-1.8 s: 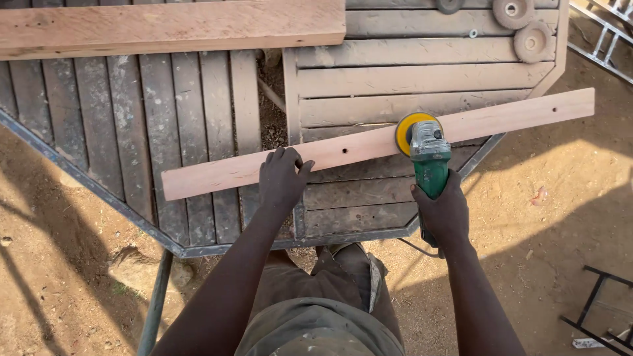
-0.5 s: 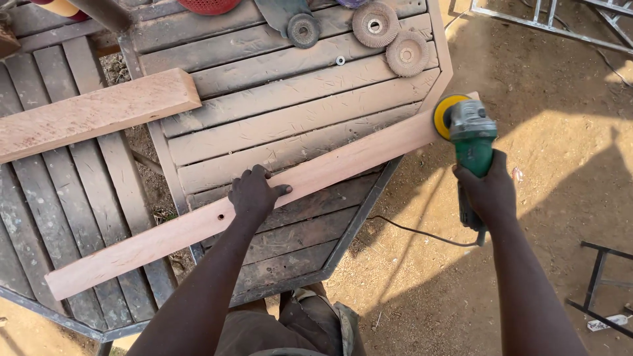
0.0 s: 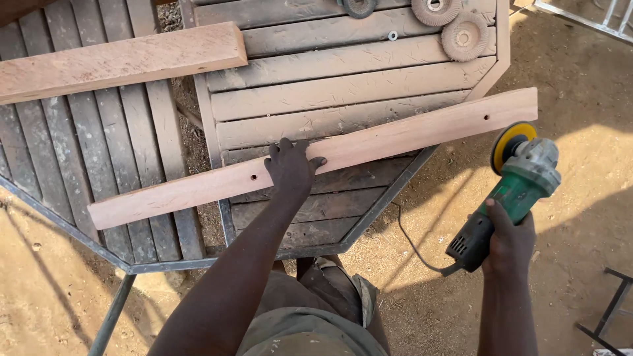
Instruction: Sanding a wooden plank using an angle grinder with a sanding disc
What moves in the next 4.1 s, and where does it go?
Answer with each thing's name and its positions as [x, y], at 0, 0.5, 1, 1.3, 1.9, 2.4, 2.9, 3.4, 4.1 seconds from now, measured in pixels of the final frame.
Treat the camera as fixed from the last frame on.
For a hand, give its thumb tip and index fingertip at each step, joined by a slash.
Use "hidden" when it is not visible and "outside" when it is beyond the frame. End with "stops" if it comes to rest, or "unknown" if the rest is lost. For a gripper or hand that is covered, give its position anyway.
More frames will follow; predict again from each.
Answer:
green angle grinder with yellow disc: [511, 195] [449, 210] [421, 219] [280, 206] [174, 232] [159, 235] [152, 235] [181, 231] [175, 239]
long wooden plank with drilled holes: [321, 156] [332, 177] [376, 129] [363, 133] stops
left hand: [324, 160]/[305, 144] [332, 200]/[321, 163] [329, 188]/[317, 191] [258, 239]/[281, 239] [182, 241]/[208, 238] [167, 250]/[199, 242] [140, 252]/[184, 244] [166, 257]/[199, 250] [154, 263]/[190, 254]
right hand: [490, 201]/[500, 200] [430, 229]/[441, 221] [405, 239]/[402, 218] [268, 231]/[296, 215] [167, 258]/[178, 252] [155, 256]/[170, 249] [148, 256]/[173, 239] [176, 255]/[204, 236] [180, 259]/[204, 242]

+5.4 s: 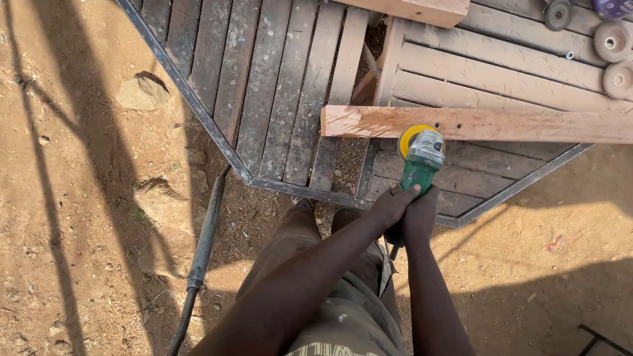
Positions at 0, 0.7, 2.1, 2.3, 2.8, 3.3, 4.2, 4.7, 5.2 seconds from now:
green angle grinder with yellow disc: [418, 173] [417, 176] [385, 155] [353, 151] [484, 150] [367, 135] [382, 128] [477, 148] [416, 142]
long wooden plank with drilled holes: [506, 126] [506, 126] [506, 126] [506, 126] [506, 126] [506, 126] [506, 126] [506, 126] [526, 126]
left hand: [432, 182]/[409, 188] [436, 191]/[416, 200] [398, 172]/[375, 178] [373, 159]/[356, 169] [499, 163]/[470, 174] [388, 142]/[368, 160] [397, 135]/[378, 150] [483, 161]/[459, 171] [306, 110]/[318, 109]
right hand: [402, 186]/[421, 190] [398, 194]/[421, 192] [375, 176]/[396, 170] [358, 173]/[375, 163] [485, 165]/[489, 170] [374, 159]/[380, 149] [389, 147]/[394, 143] [468, 166]/[483, 169] [402, 164]/[432, 151]

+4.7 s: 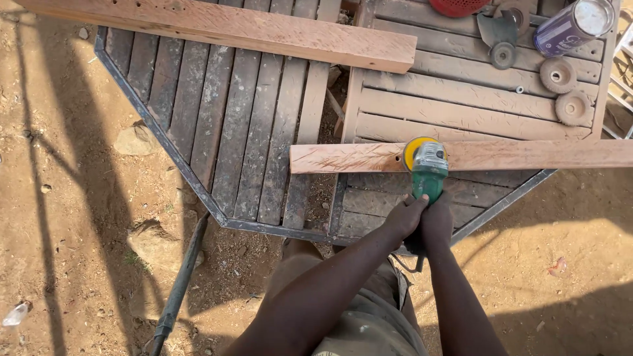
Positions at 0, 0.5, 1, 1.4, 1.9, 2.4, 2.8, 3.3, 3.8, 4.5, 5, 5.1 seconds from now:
green angle grinder with yellow disc: [427, 180] [366, 179] [423, 199] [385, 193] [427, 205] [349, 183] [377, 194] [343, 189] [407, 204] [343, 182] [375, 191] [343, 184]
long wooden plank with drilled holes: [475, 155] [479, 154] [472, 155] [472, 152] [471, 153] [463, 152] [461, 154] [459, 154] [464, 153] [456, 154] stops
left hand: [433, 193]/[418, 201] [266, 154]/[280, 152] [271, 155]/[288, 157] [266, 150]/[289, 156] [266, 151]/[289, 154] [265, 150]/[290, 155] [263, 153]/[291, 156] stops
right hand: [417, 198]/[433, 200] [353, 200]/[383, 186] [403, 212]/[432, 211] [369, 212]/[396, 202] [408, 219]/[435, 215] [340, 205]/[364, 190] [360, 212]/[390, 203] [331, 212]/[358, 197] [386, 217]/[414, 217] [329, 204]/[359, 188] [355, 209]/[386, 204] [328, 206]/[356, 195]

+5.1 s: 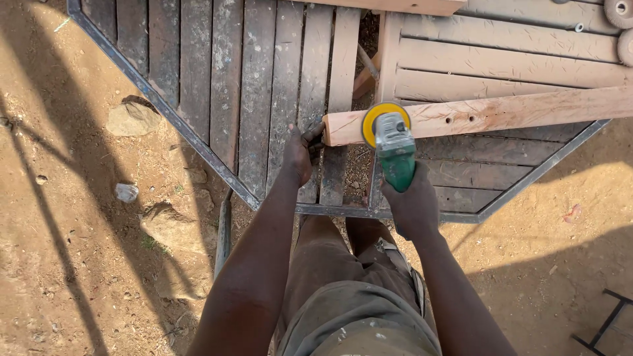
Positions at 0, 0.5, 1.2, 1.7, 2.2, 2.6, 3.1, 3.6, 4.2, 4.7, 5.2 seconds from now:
green angle grinder with yellow disc: [396, 156] [454, 152] [392, 145] [541, 138] [539, 143] [494, 150] [562, 156] [505, 156] [493, 145] [575, 137] [483, 136]
long wooden plank with drilled holes: [514, 112] [514, 111] [516, 108] [525, 109] [527, 109] [519, 111] [525, 110] [515, 111] [517, 111] [523, 111] [515, 112]
left hand: [289, 125]/[326, 124] [288, 129]/[324, 127] [319, 118]/[328, 121] [335, 128]/[320, 129] [334, 123]/[318, 127] [331, 124]/[311, 132] [337, 120]/[320, 131] [319, 125]/[308, 135] [326, 123]/[315, 134] stops
right hand: [382, 183]/[410, 167] [429, 171]/[462, 164] [386, 173]/[411, 151] [519, 154]/[546, 155] [515, 162]/[544, 158] [489, 178]/[512, 155] [540, 175]/[568, 170] [496, 183]/[519, 166] [482, 173]/[507, 156] [551, 154]/[581, 150] [480, 159]/[501, 137]

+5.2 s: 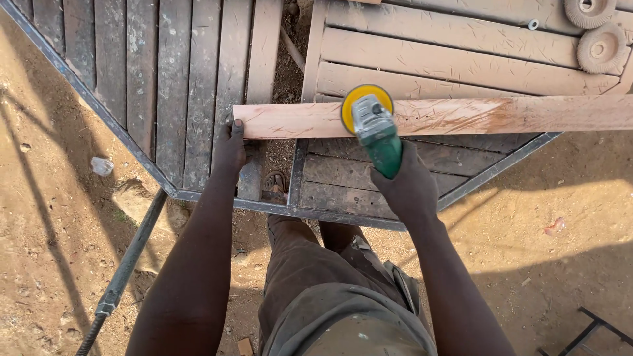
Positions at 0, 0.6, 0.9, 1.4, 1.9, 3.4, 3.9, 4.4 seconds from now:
green angle grinder with yellow disc: [379, 142] [531, 150] [414, 141] [497, 154] [418, 149] [545, 167] [395, 158] [515, 165]
right hand: [371, 167]/[401, 144] [500, 160]/[538, 163] [399, 167]/[431, 150] [472, 174]/[509, 167] [403, 178]/[435, 157] [520, 183]/[550, 186] [388, 189]/[414, 164] [485, 178]/[522, 181]

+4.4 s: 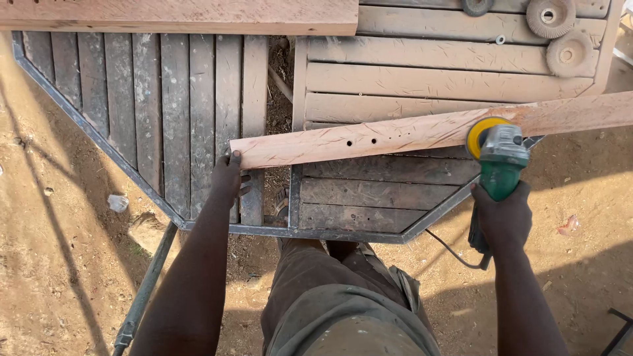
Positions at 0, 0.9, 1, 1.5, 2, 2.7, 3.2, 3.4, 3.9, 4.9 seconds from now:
green angle grinder with yellow disc: [500, 171] [303, 167] [338, 167] [310, 168] [339, 182] [259, 181] [352, 189] [283, 185] [349, 186] [393, 170]
long wooden plank with drilled holes: [435, 131] [414, 133] [411, 135] [410, 134] [400, 136] [405, 135] [401, 135] [388, 138] [385, 137] [426, 128]
left hand: [236, 149]/[235, 157] [202, 155]/[237, 160] [202, 152]/[237, 161] [202, 151]/[240, 160] [190, 152]/[236, 160] [188, 156]/[234, 159] [192, 154]/[235, 160] [187, 154]/[233, 160] [182, 154]/[232, 160] [246, 147]/[240, 155]
right hand: [472, 186]/[509, 186] [293, 195]/[325, 172] [323, 191]/[361, 175] [294, 192]/[326, 179] [316, 200]/[356, 192] [253, 209]/[282, 181] [331, 205]/[366, 203] [271, 210]/[301, 193] [325, 202]/[362, 199] [372, 191]/[409, 183]

